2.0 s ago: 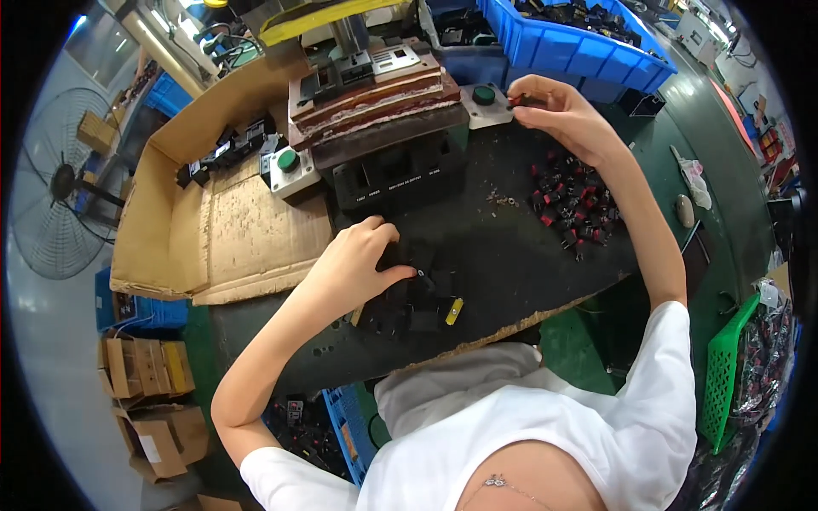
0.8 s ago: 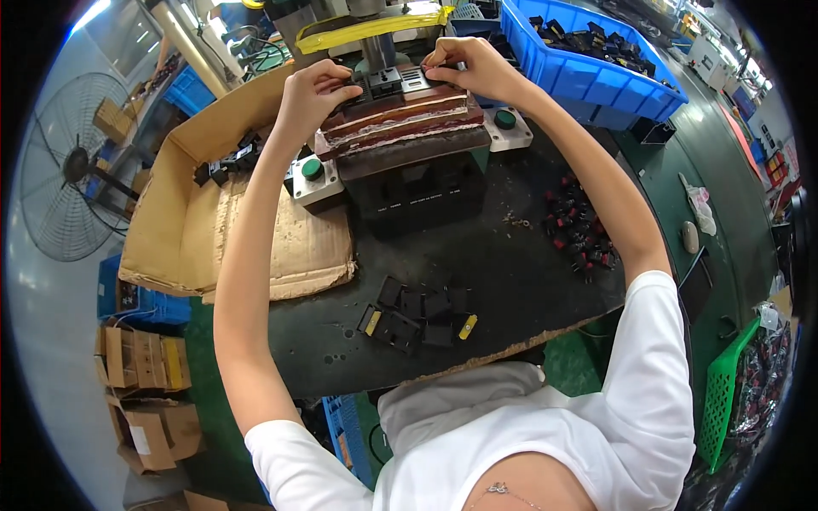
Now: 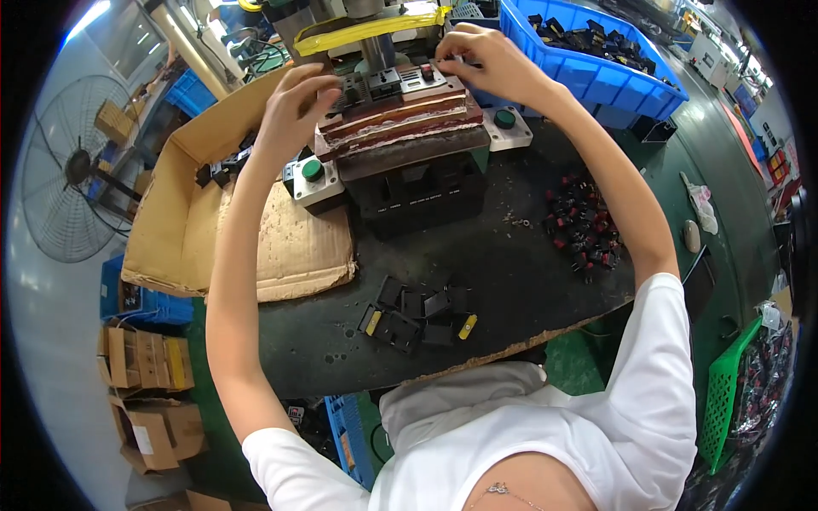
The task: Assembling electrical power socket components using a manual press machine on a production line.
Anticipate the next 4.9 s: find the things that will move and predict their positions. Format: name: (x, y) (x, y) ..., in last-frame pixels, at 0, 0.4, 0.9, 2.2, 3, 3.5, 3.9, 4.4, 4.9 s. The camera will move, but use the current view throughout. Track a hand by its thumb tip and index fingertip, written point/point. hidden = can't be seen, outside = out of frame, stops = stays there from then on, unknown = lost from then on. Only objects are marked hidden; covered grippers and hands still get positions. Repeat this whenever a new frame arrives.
black socket faceplate: (391, 84) (391, 84) (391, 84) (395, 83) (401, 219) (399, 212) (396, 213) (408, 214) (414, 220)
red rocker switch: (427, 72) (427, 72) (427, 72) (425, 73) (449, 212) (459, 188) (456, 187) (468, 183) (480, 199)
small black socket module: (353, 92) (353, 92) (353, 92) hidden hidden (347, 214) (350, 216) (355, 226) (363, 220)
left hand: (331, 94)/(325, 86) (316, 167)/(304, 174) (315, 160)/(304, 165) (388, 100)/(370, 71) (374, 236)/(363, 261) (354, 236)/(333, 218) (359, 232)/(334, 230) (366, 239)/(343, 241) (306, 208)/(337, 194)
right hand: (442, 63)/(446, 54) (507, 123)/(512, 120) (507, 124)/(514, 122) (503, 119)/(515, 118) (454, 223)/(447, 199) (467, 209)/(478, 199) unknown

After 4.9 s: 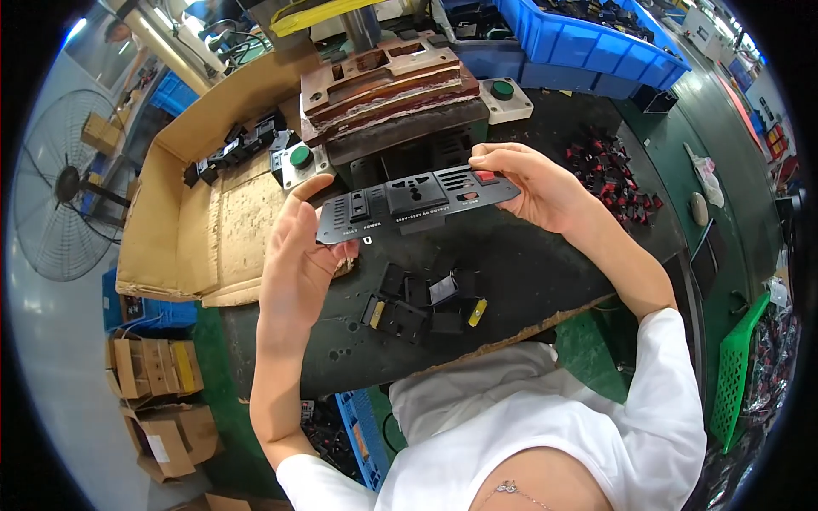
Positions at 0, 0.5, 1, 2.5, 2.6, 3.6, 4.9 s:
black socket faceplate: (415, 203) (392, 216) (377, 230) hidden hidden hidden hidden
black socket faceplate: hidden hidden hidden (361, 88) (345, 76) (375, 65) (375, 65)
red rocker switch: (484, 176) (464, 210) (458, 216) hidden hidden hidden hidden
small black socket module: (359, 206) (337, 217) (324, 232) hidden hidden hidden hidden
square black universal socket module: hidden hidden hidden (284, 158) (280, 156) (349, 50) (370, 60)
left hand: (296, 199)/(329, 180) (388, 223)/(419, 245) (381, 242)/(399, 242) (286, 169)/(278, 147) (284, 170)/(275, 147) (351, 64)/(335, 41) (448, 307)/(470, 275)
right hand: (475, 158)/(481, 163) (467, 179)/(475, 184) (467, 188)/(461, 192) (417, 92)/(403, 79) (414, 71)/(398, 58) (499, 86)/(488, 70) (569, 164)/(573, 152)

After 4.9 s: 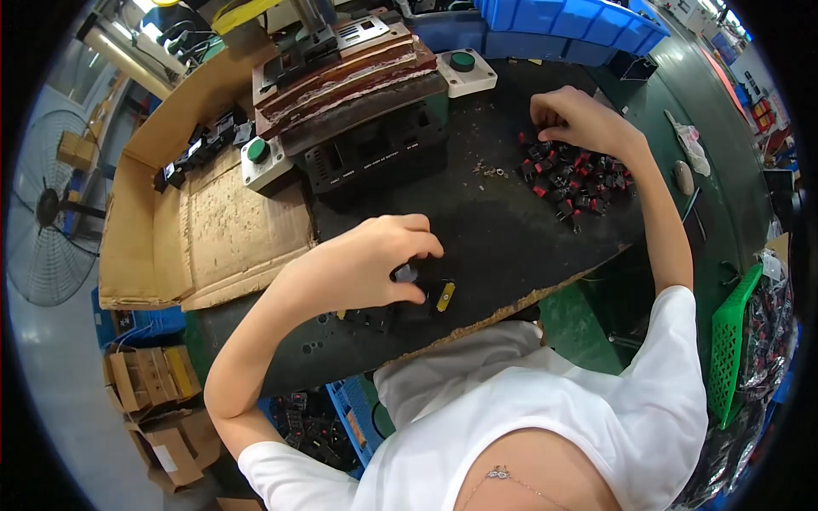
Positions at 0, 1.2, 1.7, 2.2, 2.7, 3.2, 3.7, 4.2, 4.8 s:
red rocker switch: (542, 132) (375, 18) (373, 20) stops
small black socket module: (405, 272) (281, 58) (291, 57) (283, 64) (291, 62) (291, 62) (291, 62) hidden hidden
left hand: (418, 292)/(438, 258) (289, 78)/(280, 49) (288, 61)/(284, 48) (273, 67)/(273, 55) (254, 142)/(250, 141) (268, 158)/(257, 161) (268, 155)/(255, 160) (259, 146)/(250, 148) (325, 62)/(309, 34)
right hand: (543, 135)/(546, 123) (371, 18)/(369, 9) (370, 24)/(374, 16) (372, 24)/(371, 14) (374, 22)/(371, 13) (461, 42)/(464, 41) (475, 69)/(484, 65) (473, 70)/(477, 68) (481, 70)/(474, 60)

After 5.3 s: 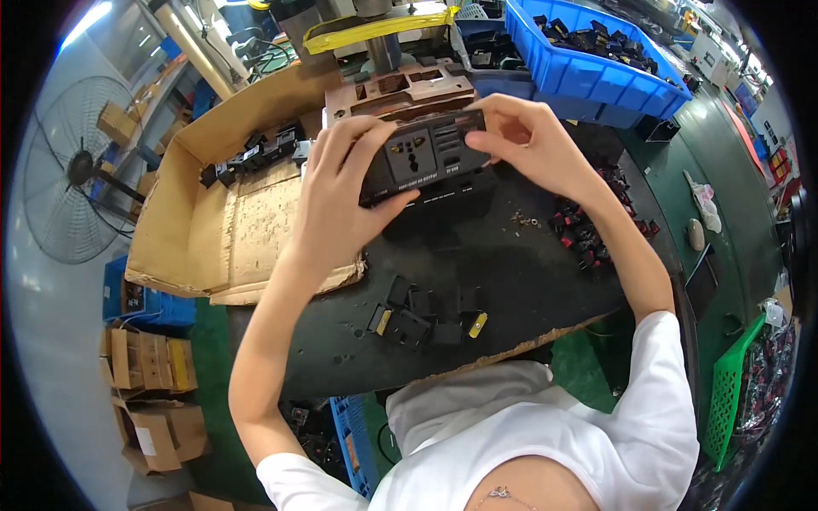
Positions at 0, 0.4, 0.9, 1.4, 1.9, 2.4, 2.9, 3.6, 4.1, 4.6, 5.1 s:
black socket faceplate: (419, 156) (412, 193) (411, 195) (410, 196) (403, 216) (406, 216) (406, 219) (394, 204) (382, 202) (249, 300) hidden
red rocker switch: (474, 132) (474, 167) (474, 161) (471, 164) (464, 194) (464, 192) (463, 195) (459, 190) (449, 192) (318, 242) hidden
small black socket module: hidden (383, 209) (357, 203) (352, 207) (352, 218) (357, 221) (358, 232) (345, 210) (329, 200) (207, 336) hidden
square black universal socket module: (410, 156) (407, 192) (405, 180) (401, 186) (399, 208) (403, 211) (402, 216) (395, 200) (379, 198) (248, 299) hidden
left hand: (402, 194)/(389, 125) (367, 215)/(346, 194) (360, 220)/(345, 218) (351, 223)/(340, 223) (337, 208)/(335, 192) (349, 216)/(347, 204) (360, 217)/(347, 210) (262, 192)/(341, 198) (387, 223)/(401, 239) (269, 320)/(265, 304) (193, 405)/(198, 388)
right hand: (469, 141)/(465, 118) (475, 172)/(469, 149) (483, 175)/(481, 154) (479, 184)/(481, 164) (466, 178)/(458, 186) (469, 177)/(463, 191) (461, 182)/(458, 176) (463, 173)/(460, 171) (461, 172)/(450, 168) (446, 209)/(443, 187) (448, 184)/(445, 172)

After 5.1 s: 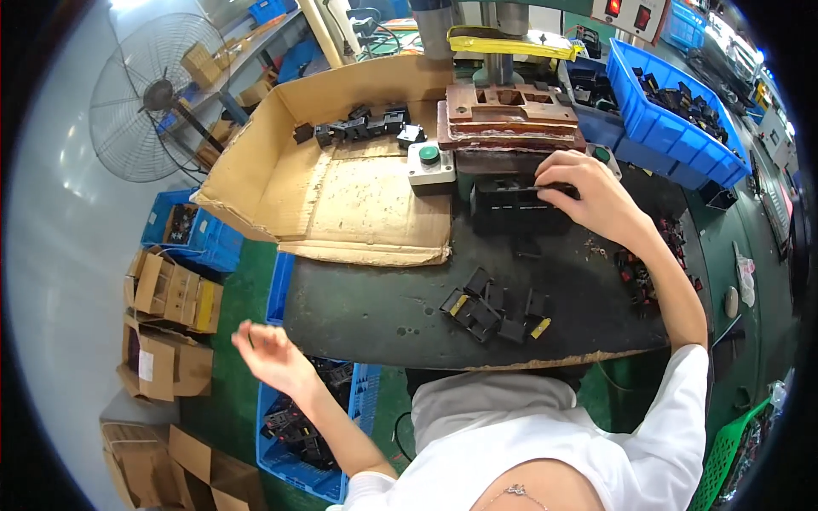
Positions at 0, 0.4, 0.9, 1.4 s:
black socket faceplate: (521, 195) (490, 94) (504, 102) (505, 104)
square black universal socket module: hidden hidden (338, 129) (372, 108)
left hand: (231, 337)/(243, 321) (343, 152)/(352, 117) (347, 130)/(329, 108) (363, 106)/(371, 93)
right hand: (545, 198)/(544, 186) (517, 104)/(511, 92) (544, 108)/(541, 87) (640, 188)/(637, 184)

